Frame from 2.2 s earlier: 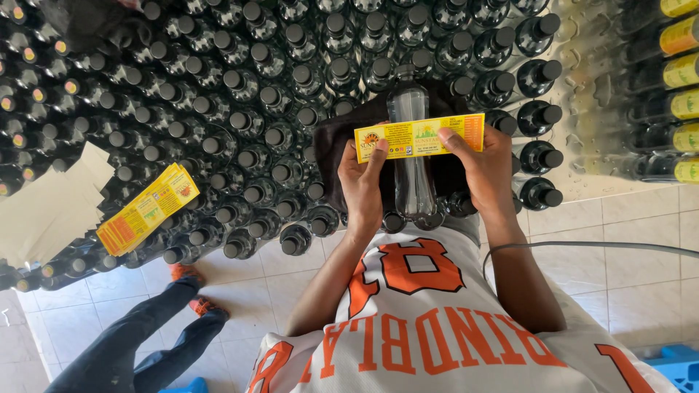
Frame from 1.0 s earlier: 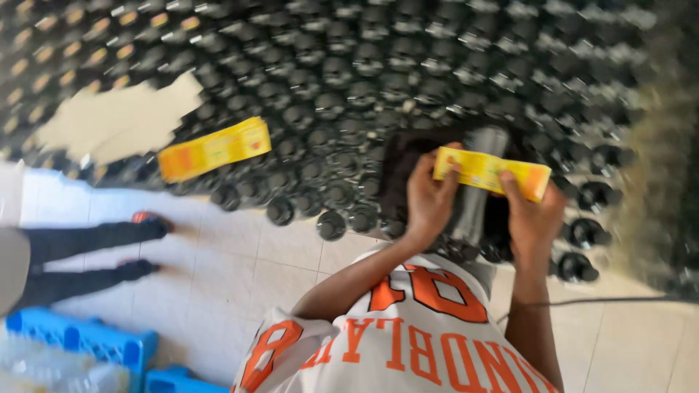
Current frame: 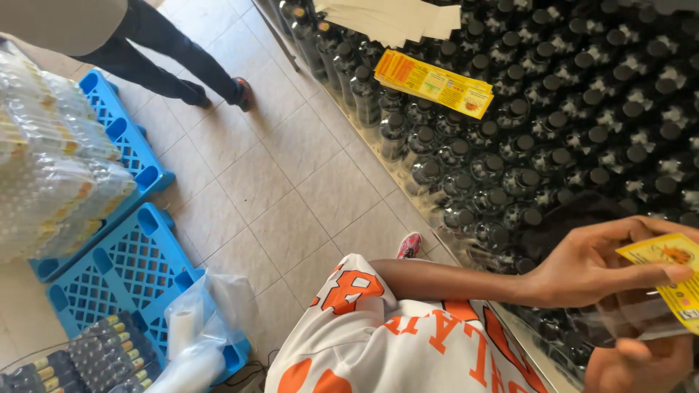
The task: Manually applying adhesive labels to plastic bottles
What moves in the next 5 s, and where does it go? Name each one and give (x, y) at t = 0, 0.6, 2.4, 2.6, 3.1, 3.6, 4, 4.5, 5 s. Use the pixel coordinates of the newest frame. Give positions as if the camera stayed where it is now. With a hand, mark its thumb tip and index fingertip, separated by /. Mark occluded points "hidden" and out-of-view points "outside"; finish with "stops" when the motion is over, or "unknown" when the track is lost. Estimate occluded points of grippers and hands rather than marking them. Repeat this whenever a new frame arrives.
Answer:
clear plastic bottle with black cap: (672, 303) (629, 293) (665, 312) (669, 312) (663, 291) (665, 301) (679, 309) (654, 289) (629, 290)
yellow adhesive label: (675, 275) (640, 256) (651, 339) (651, 339) (644, 327) (649, 337) (673, 342) (656, 315) (630, 314)
left hand: (667, 268)/(660, 266) (616, 247)/(619, 202) (636, 295)/(664, 271) (649, 288)/(668, 287) (643, 280)/(637, 295) (647, 290)/(665, 294) (672, 313)/(693, 299) (654, 324)/(681, 260) (664, 336)/(651, 286)
right hand: (629, 311)/(643, 299) (609, 297)/(605, 285) (615, 300)/(680, 335) (607, 300)/(678, 332) (582, 301)/(656, 315) (582, 312)/(636, 323) (593, 321)/(626, 333) (600, 342)/(634, 292) (563, 328)/(640, 313)

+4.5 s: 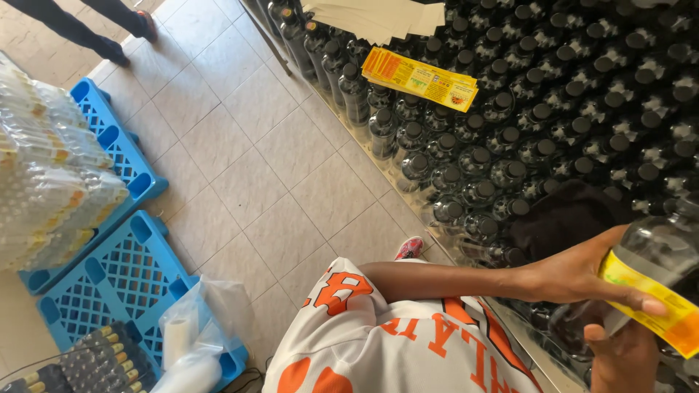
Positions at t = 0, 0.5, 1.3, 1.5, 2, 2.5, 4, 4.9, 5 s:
clear plastic bottle with black cap: (644, 273) (623, 276) (639, 296) (637, 296) (642, 292) (639, 288) outside outside outside
yellow adhesive label: (647, 297) (622, 299) (631, 310) (629, 310) (641, 304) (638, 305) outside outside outside
left hand: (644, 305)/(670, 243) (656, 319)/(642, 271) (670, 360)/(657, 296) (663, 338)/(646, 295) (674, 351)/(665, 297) (680, 308)/(665, 277) (670, 351)/outside (635, 313)/(666, 262) (634, 312)/(662, 261)
right hand: (593, 328)/(626, 279) (557, 316)/(632, 299) (578, 321)/(698, 340) (587, 320)/outside (613, 321)/outside (609, 319)/outside outside outside outside

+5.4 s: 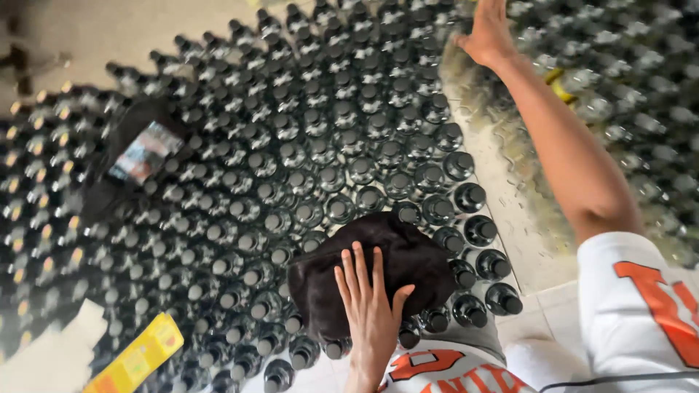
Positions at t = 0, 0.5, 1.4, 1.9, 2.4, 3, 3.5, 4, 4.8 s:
clear plastic bottle with black cap: hidden (467, 30) (378, 317) (377, 303) (367, 307) stops
yellow adhesive label: hidden hidden hidden hidden hidden (131, 372) outside (233, 390) (364, 390)
white label backing paper: hidden hidden hidden hidden hidden hidden hidden (234, 389) (371, 374)
left hand: (415, 284)/(378, 248) (411, 288)/(378, 250) (356, 302)/(341, 278) (355, 301)/(343, 277) (264, 316)/(252, 294) (177, 361)/(153, 350) outside outside (343, 372)/(337, 356)
right hand: (458, 31)/outside (454, 30)/outside (364, 265)/(371, 217) (371, 244)/(370, 217) (396, 246)/(405, 238) (402, 226)/(407, 223) outside unknown

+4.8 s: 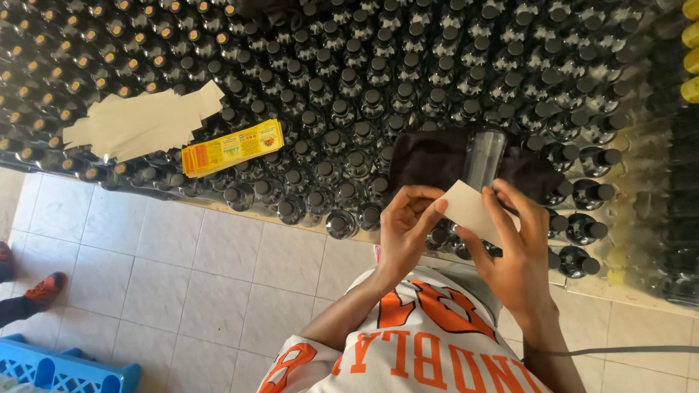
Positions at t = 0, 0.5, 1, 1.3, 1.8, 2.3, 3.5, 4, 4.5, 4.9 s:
yellow adhesive label: (476, 212) (494, 212) (483, 213) (492, 224) (450, 210) (468, 205) (477, 186) (548, 190) (539, 190) (487, 179)
white label backing paper: (476, 212) (494, 213) (484, 214) (492, 226) (449, 211) (468, 214) (271, 141) (119, 125) hidden hidden
left hand: (445, 204)/(440, 194) (467, 212)/(464, 202) (473, 212)/(472, 200) (478, 216)/(483, 203) (439, 196)/(427, 176) (451, 219)/(450, 210) (209, 141)/(226, 121) (71, 116)/(54, 122) (504, 226)/(507, 179) (453, 179)/(456, 171)
right hand: (461, 227)/(488, 192) (465, 218)/(491, 192) (476, 224)/(489, 206) (502, 218)/(508, 213) (493, 236)/(495, 220) (503, 225)/(510, 222) (533, 210)/(541, 195) (591, 208)/(591, 202) (562, 213)/(557, 197) (528, 242)/(512, 224)

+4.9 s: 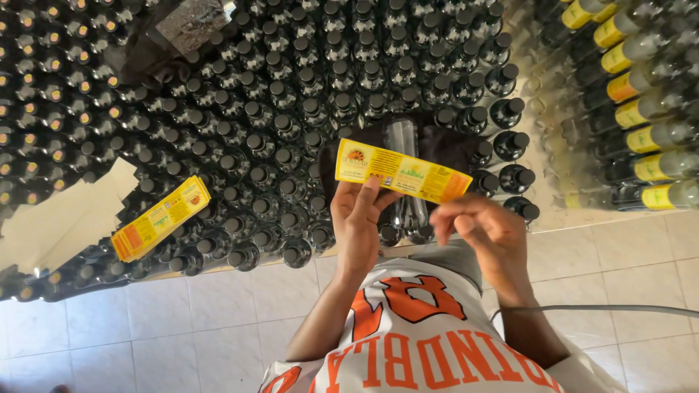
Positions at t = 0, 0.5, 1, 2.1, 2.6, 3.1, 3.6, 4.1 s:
yellow adhesive label: (403, 171) (418, 221) (346, 223) (384, 205) (393, 197) (389, 182) (414, 172) (411, 161)
left hand: (373, 181)/(376, 171) (386, 220)/(386, 209) (338, 194)/(344, 188) (368, 193)/(366, 186) (371, 186)/(367, 183) (364, 180)/(360, 174) (384, 163)/(379, 157) (379, 153)/(381, 148)
right hand: (451, 223)/(436, 208) (434, 219)/(436, 222) (412, 188)/(430, 160) (392, 199)/(416, 159) (392, 193)/(423, 149) (393, 208)/(425, 163) (430, 172)/(438, 170) (430, 154)/(426, 152)

